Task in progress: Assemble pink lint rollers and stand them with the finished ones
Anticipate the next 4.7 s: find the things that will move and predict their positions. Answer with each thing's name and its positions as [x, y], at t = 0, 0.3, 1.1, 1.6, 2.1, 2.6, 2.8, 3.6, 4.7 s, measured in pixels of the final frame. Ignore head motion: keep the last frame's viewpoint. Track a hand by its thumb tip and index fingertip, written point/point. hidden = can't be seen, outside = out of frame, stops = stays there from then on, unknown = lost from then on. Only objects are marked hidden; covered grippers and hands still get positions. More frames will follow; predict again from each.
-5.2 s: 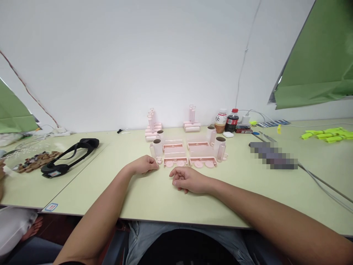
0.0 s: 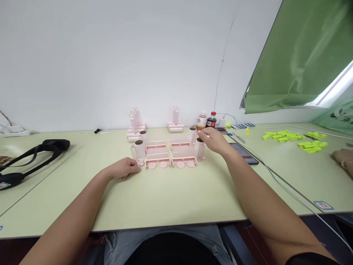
white lint roll with cardboard core: [200, 149] [200, 149] [188, 122] [157, 155] [167, 163] stops
round pink end cap: [180, 164] [180, 164] [180, 164] hidden hidden hidden hidden hidden [179, 173]
left hand: [142, 171]/[131, 172] [143, 170]/[131, 172] [153, 151]/[158, 159] [164, 159]/[159, 154] [173, 170]/[170, 163] [174, 172]/[171, 164] stops
right hand: [198, 130]/[200, 140] [199, 131]/[198, 143] [194, 146]/[188, 133] [178, 162]/[183, 167] [182, 170]/[183, 171] [183, 174]/[180, 174] [184, 174]/[182, 173] [183, 174]/[180, 172] [182, 178]/[180, 178]

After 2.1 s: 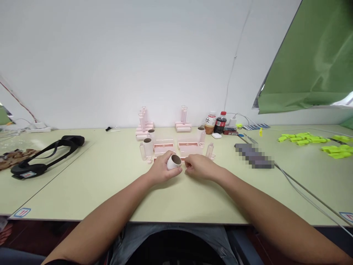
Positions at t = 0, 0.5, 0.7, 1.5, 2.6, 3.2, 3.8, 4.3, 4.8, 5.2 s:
round pink end cap: hidden hidden hidden hidden [186, 173] [185, 161] [178, 160] [179, 160] [178, 159] [176, 160]
right hand: [190, 170]/[190, 170] [190, 174]/[187, 174] [191, 173]/[189, 173] [190, 174]/[187, 172] [189, 177]/[187, 177] [186, 164]/[184, 164] [182, 165]/[178, 162] [181, 166]/[176, 163] [179, 165]/[171, 154] [178, 164]/[169, 153]

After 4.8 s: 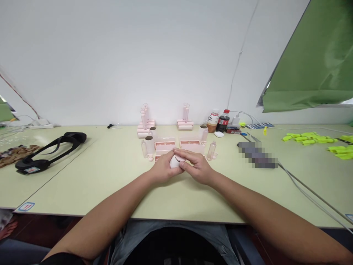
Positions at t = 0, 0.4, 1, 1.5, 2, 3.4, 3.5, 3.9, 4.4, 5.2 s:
right hand: [181, 163]/[173, 151] [180, 162]/[170, 151] [180, 163]/[171, 152] [180, 164]/[170, 153] [180, 164]/[171, 152] [180, 164]/[171, 152] [181, 164]/[171, 151] [181, 164]/[172, 150] [180, 164]/[171, 151] [186, 161]/[191, 135]

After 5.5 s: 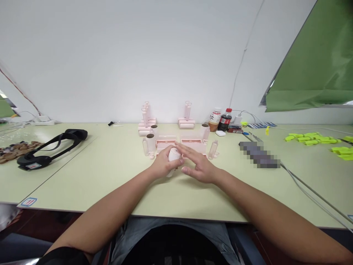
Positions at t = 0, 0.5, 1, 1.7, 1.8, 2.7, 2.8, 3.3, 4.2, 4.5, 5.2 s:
white lint roll with cardboard core: [174, 155] [173, 155] [174, 155] [175, 156] [175, 156] [170, 149] [171, 148] [174, 147] [178, 159] stops
round pink end cap: [175, 152] [175, 150] [176, 151] [176, 151] [176, 151] [158, 141] [158, 141] [160, 144] hidden hidden hidden
round pink end cap: hidden hidden hidden [189, 172] [188, 173] [185, 156] [185, 154] [188, 149] [187, 152] stops
left hand: [185, 161]/[180, 155] [185, 160]/[178, 155] [186, 160]/[179, 155] [186, 160]/[179, 156] [186, 160]/[179, 156] [167, 140]/[164, 142] [166, 140]/[163, 141] [168, 143]/[166, 143] [186, 168]/[184, 161] stops
right hand: [182, 167]/[176, 146] [198, 158]/[197, 161] [199, 158]/[197, 160] [191, 177]/[189, 176] [191, 177]/[189, 176] [182, 161]/[188, 159] [182, 160]/[187, 157] [185, 155]/[192, 152] [185, 156]/[187, 153] [187, 153]/[188, 154] [187, 153]/[185, 148]

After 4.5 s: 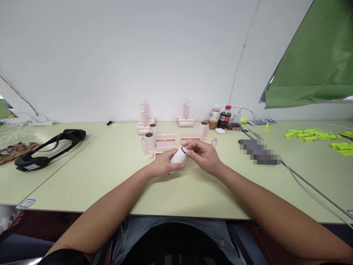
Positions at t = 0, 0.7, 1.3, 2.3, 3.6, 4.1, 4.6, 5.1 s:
white lint roll with cardboard core: [178, 158] [178, 158] [177, 157] [176, 156] [169, 150] [172, 152] [174, 155] [175, 158]
round pink end cap: [185, 149] [184, 149] [183, 150] [180, 146] [170, 136] [173, 139] [175, 141] [178, 144]
pink lint roller frame: hidden hidden hidden hidden [192, 174] [182, 166] stops
left hand: [186, 166]/[184, 160] [186, 165]/[184, 159] [187, 165]/[186, 157] [185, 159]/[182, 154] [175, 145]/[169, 135] [178, 149]/[174, 139] [179, 150]/[176, 143] [181, 152]/[180, 144]
right hand: [186, 152]/[187, 152] [187, 151]/[184, 147] [185, 154]/[179, 149] [186, 159]/[179, 141] [194, 161]/[187, 160] [187, 157]/[187, 156] [186, 147]/[185, 152] [185, 147]/[185, 153]

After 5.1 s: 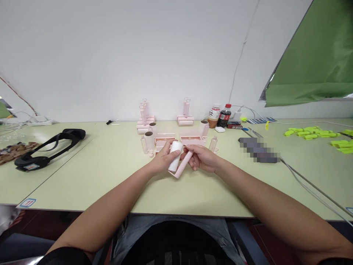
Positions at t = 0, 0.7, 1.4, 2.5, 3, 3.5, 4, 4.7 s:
round pink end cap: [178, 143] [186, 154] hidden hidden hidden hidden hidden hidden
pink lint roller frame: [184, 164] [186, 168] [186, 165] [184, 161] [184, 160] [183, 159] stops
left hand: [181, 150]/[180, 143] [183, 161]/[188, 147] [185, 163]/[177, 165] [186, 165]/[176, 164] [186, 161]/[174, 164] [185, 160]/[170, 164] stops
right hand: [185, 146]/[185, 152] [186, 156]/[182, 165] [183, 159]/[186, 163] [181, 160]/[184, 158] [181, 158]/[182, 157] [179, 158]/[183, 157] stops

